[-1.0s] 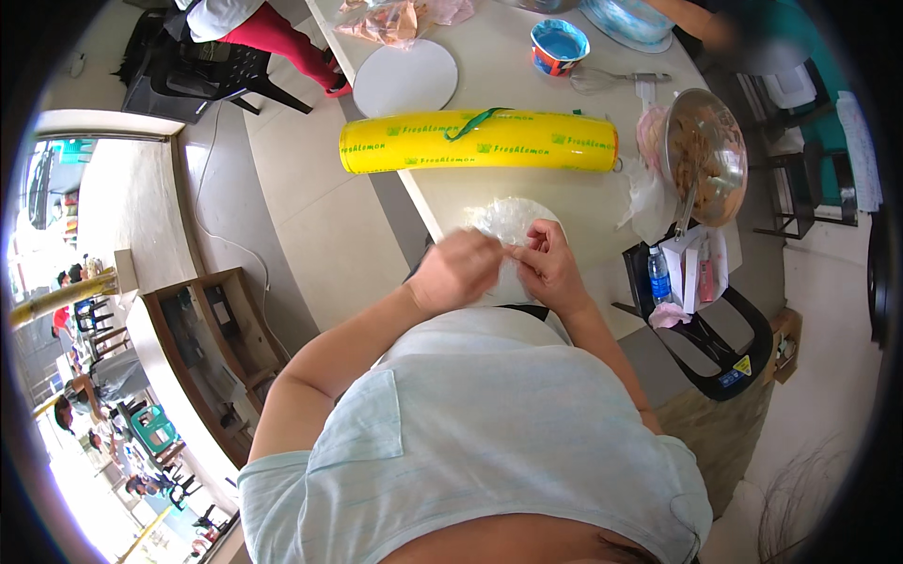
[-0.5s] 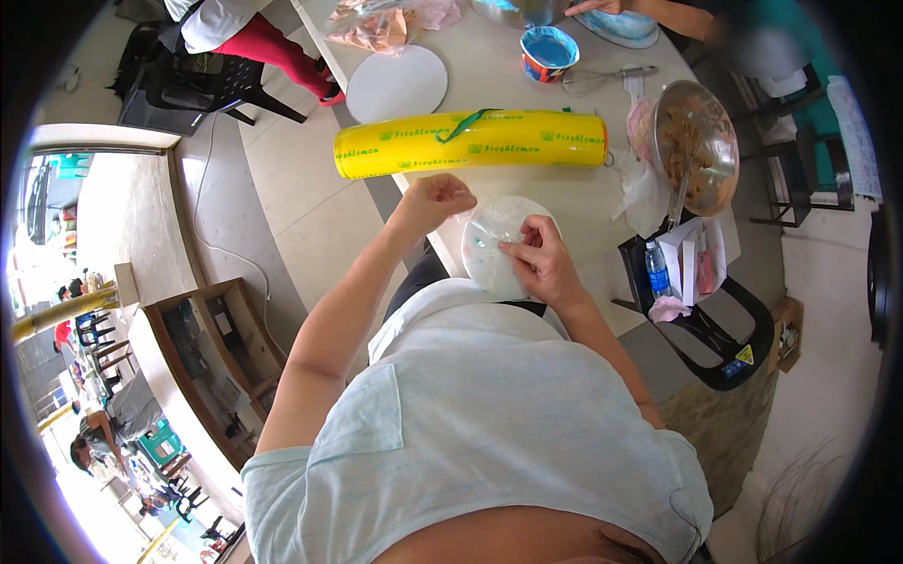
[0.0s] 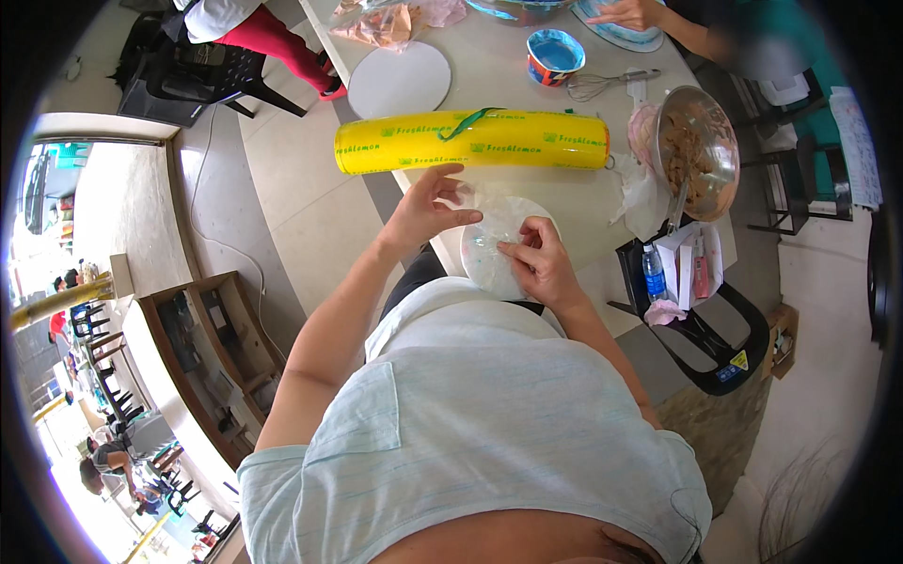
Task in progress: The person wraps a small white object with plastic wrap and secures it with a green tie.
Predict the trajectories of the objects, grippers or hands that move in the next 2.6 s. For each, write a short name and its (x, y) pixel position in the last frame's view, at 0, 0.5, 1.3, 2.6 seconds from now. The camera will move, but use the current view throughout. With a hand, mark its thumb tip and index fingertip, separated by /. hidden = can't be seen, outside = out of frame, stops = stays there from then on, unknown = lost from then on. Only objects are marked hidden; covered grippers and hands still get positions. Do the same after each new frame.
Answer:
piece of clear plastic wrap: (488, 223) (490, 215) (509, 217) (512, 236)
left hand: (471, 207)/(466, 184) (467, 208)/(470, 196) (490, 222)/(484, 212) (492, 274)/(507, 258)
right hand: (514, 258)/(503, 246) (518, 257)/(503, 247) (532, 260)/(512, 249) (522, 267)/(517, 259)

